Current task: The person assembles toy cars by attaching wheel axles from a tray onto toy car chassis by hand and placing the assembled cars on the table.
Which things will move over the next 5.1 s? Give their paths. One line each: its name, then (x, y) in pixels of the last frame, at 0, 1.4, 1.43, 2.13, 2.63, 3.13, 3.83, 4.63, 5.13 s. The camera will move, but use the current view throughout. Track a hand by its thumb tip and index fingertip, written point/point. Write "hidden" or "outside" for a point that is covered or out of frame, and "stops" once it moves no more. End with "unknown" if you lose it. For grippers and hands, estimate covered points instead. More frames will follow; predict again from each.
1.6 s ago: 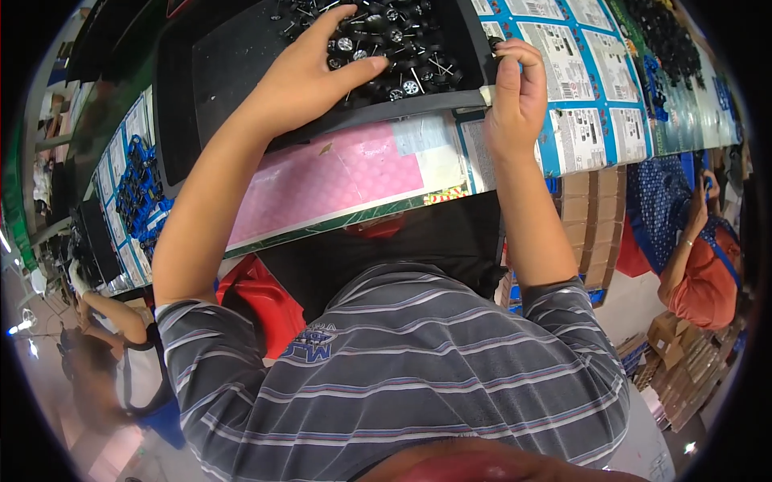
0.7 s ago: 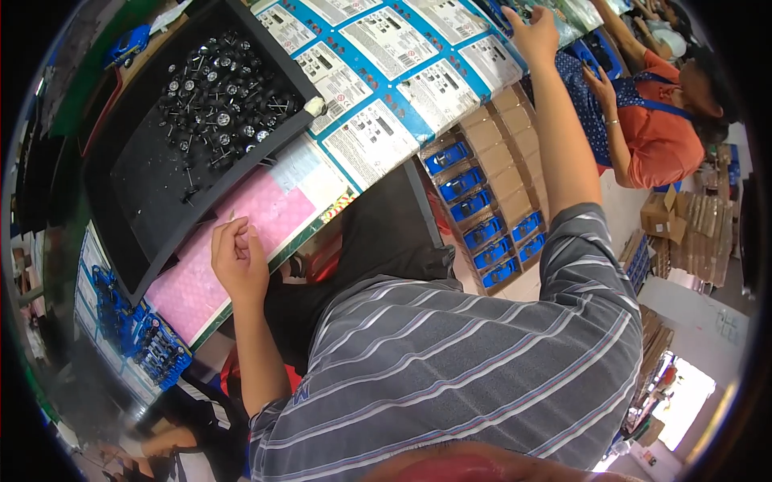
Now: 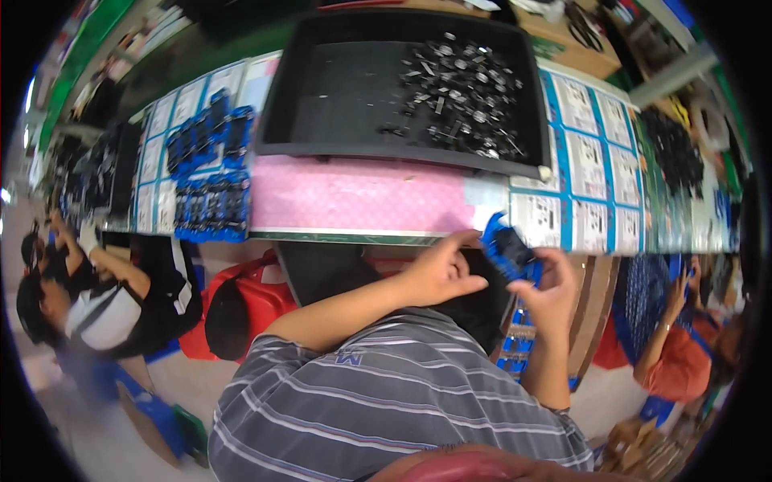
blue toy car chassis: (511, 251) (370, 202) (372, 202) (374, 210) (373, 216) (191, 231) hidden hidden (184, 210)
axle with black wheels: hidden (399, 204) (402, 204) (402, 216) (402, 224) (205, 238) hidden hidden hidden
axle with black wheels: hidden (446, 112) (452, 108) (357, 208) (353, 213) (166, 230) hidden hidden hidden
left hand: (480, 277)/(480, 240) (386, 221)/(387, 203) (388, 221)/(389, 202) (393, 235)/(392, 202) (385, 245)/(388, 206) (176, 243)/(176, 224) (178, 196)/(184, 199) (394, 198)/(391, 194) (390, 191)/(386, 194)
right hand: (512, 281)/(541, 248) (455, 113)/(448, 97) (459, 104)/(454, 86) (368, 198)/(367, 182) (356, 236)/(355, 193) (469, 188)/(471, 185) (465, 183)/(466, 178) (473, 175)/(478, 172) (467, 173)/(472, 168)

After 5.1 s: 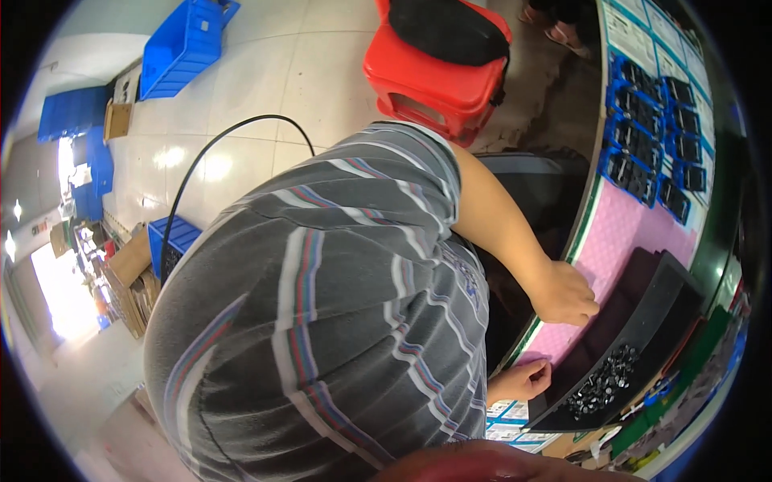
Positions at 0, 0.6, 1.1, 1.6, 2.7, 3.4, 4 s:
blue toy car chassis: (485, 457) (485, 457) (485, 457) (485, 457) (466, 455) (564, 352) (567, 335)
left hand: (573, 321)/(571, 311) (560, 314)/(566, 312) (564, 296)/(574, 302) (568, 292)/(577, 299) (570, 293)/(577, 299) (548, 353)/(550, 348) (549, 346)/(552, 340)
right hand: (549, 361)/(549, 360) (541, 363)/(543, 361) (560, 413)/(563, 418) (579, 398)/(586, 403) (465, 448)/(459, 459) (542, 405)/(558, 416) (538, 405)/(543, 404)

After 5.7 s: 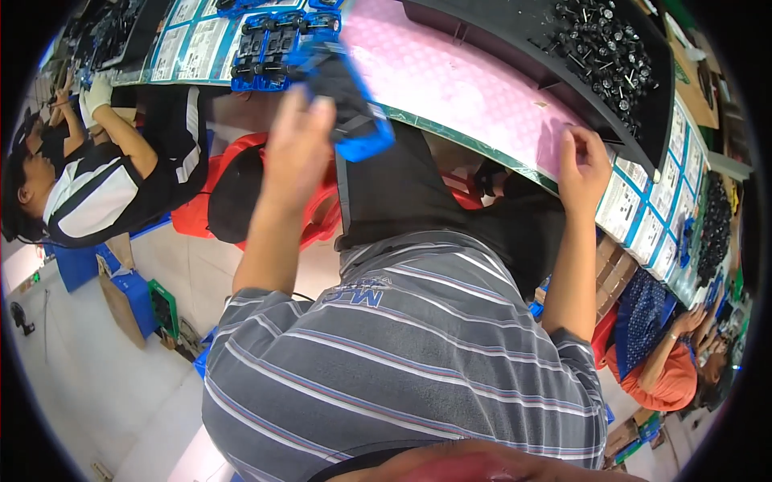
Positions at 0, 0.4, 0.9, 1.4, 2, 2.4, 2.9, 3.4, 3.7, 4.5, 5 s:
blue toy car chassis: (341, 99) (203, 66) (200, 57) (220, 55) stops
blue toy car chassis: (685, 241) (685, 241) (685, 241) (689, 236) (528, 112) (524, 110) (524, 108) (526, 110) (523, 106) (527, 101) (470, 116)
axle with black wheels: (355, 125) (205, 82) hidden hidden hidden hidden hidden hidden hidden hidden hidden
axle with black wheels: (321, 63) (201, 48) hidden hidden hidden hidden hidden hidden hidden hidden hidden
axle with black wheels: hidden hidden hidden hidden hidden (630, 89) (578, 142) (546, 135) (544, 133) (509, 142) (485, 150)
axle with black wheels: hidden hidden hidden hidden hidden hidden hidden hidden (612, 97) (536, 96) (456, 85)
left hand: (331, 102)/(329, 90) (193, 61)/(199, 59) (197, 57)/(204, 55) (200, 31)/(197, 21) (542, 131)/(543, 119) (534, 124)/(536, 114) (538, 121)/(540, 110) (539, 126)/(541, 117) (537, 123)/(539, 114) (539, 138)/(540, 138) (469, 116)/(476, 102)
right hand: (568, 134)/(570, 129) (554, 129)/(558, 125) (564, 151)/(567, 144) (676, 236)/(692, 236) (640, 128)/(648, 110) (635, 95)/(633, 88) (577, 152)/(595, 143) (554, 151)/(585, 126) (618, 94)/(624, 91) (515, 107)/(549, 69) (600, 153)/(606, 152)

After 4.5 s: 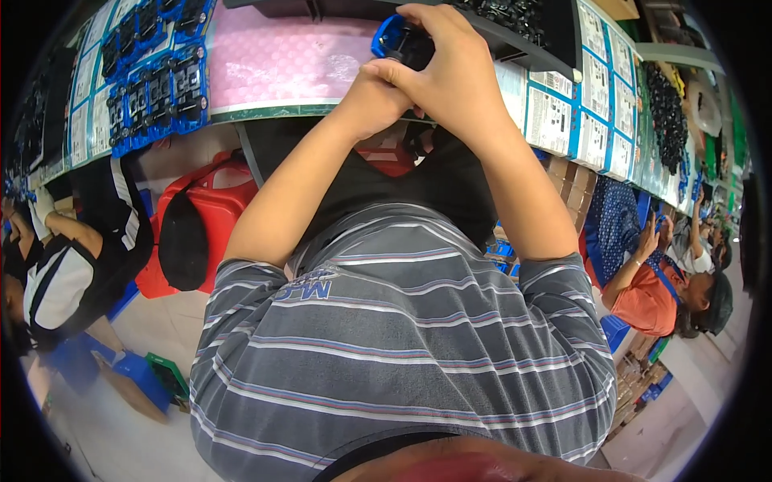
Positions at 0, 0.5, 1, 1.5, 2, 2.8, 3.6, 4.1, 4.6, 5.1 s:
blue toy car chassis: (408, 51) (347, 87) (85, 119) (103, 74) (98, 79) stops
blue toy car chassis: hidden hidden hidden hidden (645, 144) (645, 144) (645, 141) (524, 96) (380, 48) (381, 71)
axle with black wheels: (397, 97) (373, 114) (105, 124) hidden hidden hidden hidden hidden hidden hidden
axle with black wheels: (403, 41) (323, 64) (70, 112) hidden hidden hidden hidden hidden hidden hidden
left hand: (430, 82)/(432, 82) (342, 88)/(350, 72) (80, 117)/(87, 109) (101, 70)/(105, 77) (83, 66)/(80, 67) (344, 66)/(347, 59) (340, 68)/(342, 63) (476, 103)/(480, 97) (387, 57)/(378, 51) (386, 75)/(384, 71)
right hand: (383, 61)/(408, 9) (508, 76)/(514, 73) (510, 75)/(515, 76) (513, 80)/(518, 77) (509, 78)/(513, 75) (494, 75)/(498, 74) (631, 141)/(643, 155) (504, 137)/(552, 110) (531, 36)/(544, 21) outside

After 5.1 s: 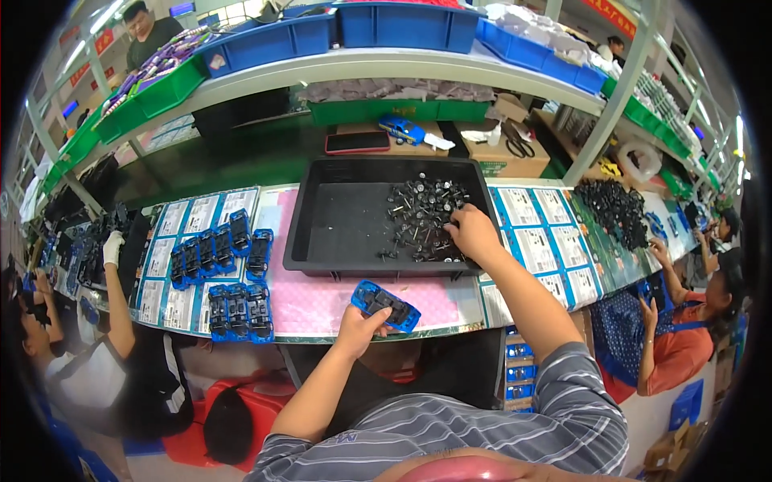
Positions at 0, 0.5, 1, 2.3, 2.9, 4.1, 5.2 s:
blue toy car chassis: (386, 307) (391, 305) (396, 308) (396, 304) (395, 306) (171, 317) (193, 305)
axle with black wheels: (454, 224) (473, 226) (424, 317) (417, 312) hidden (181, 331) hidden
axle with black wheels: hidden hidden hidden (460, 227) (392, 297) (157, 302) hidden
left hand: (391, 309)/(389, 306) (399, 306)/(397, 302) (403, 307)/(400, 303) (401, 303)/(402, 302) (411, 308)/(408, 299) (168, 313)/(163, 309) (185, 295)/(181, 296)
right hand: (452, 228)/(458, 223) (465, 222)/(469, 222) (424, 328)/(432, 300) (467, 237)/(465, 222) (402, 294)/(393, 283) (454, 290)/(453, 286) (484, 295)/(485, 290)

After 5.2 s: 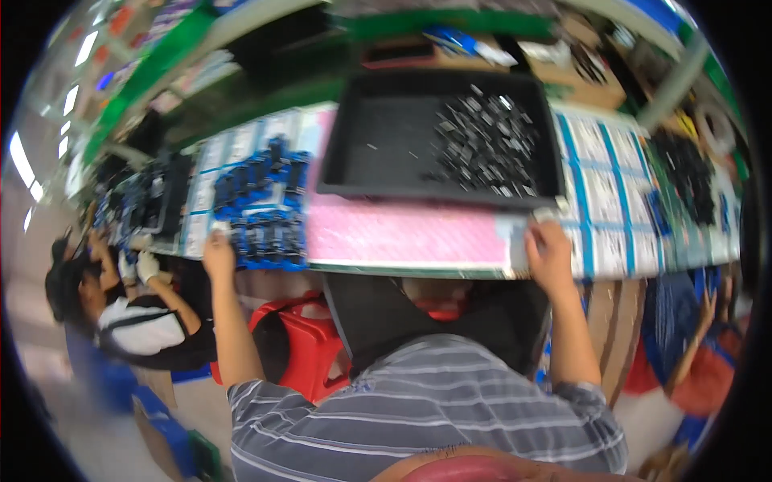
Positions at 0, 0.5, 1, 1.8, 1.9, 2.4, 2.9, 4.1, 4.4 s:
blue toy car chassis: (657, 212) (657, 212) (523, 238) (435, 234) (436, 233) (435, 236) (433, 236) (354, 269) (244, 264)
axle with black wheels: hidden hidden hidden (492, 220) (471, 239) (460, 242) (460, 241) (387, 284) (260, 278)
axle with black wheels: hidden hidden hidden hidden hidden hidden (514, 169) (349, 250) (228, 247)
left hand: (219, 233)/(217, 234) (309, 236)/(309, 226) (478, 271)/(477, 236) (448, 241)/(453, 235) (449, 239)/(455, 237) (448, 243)/(454, 235) (449, 242)/(454, 233) (358, 268)/(363, 242) (238, 267)/(232, 255)
right hand: (532, 233)/(534, 227) (643, 216)/(667, 193) (551, 252)/(566, 216) (492, 235)/(495, 201) (471, 251)/(478, 217) (479, 238)/(484, 200) (520, 177)/(515, 161) (510, 217)/(509, 213) (510, 215)/(509, 209)

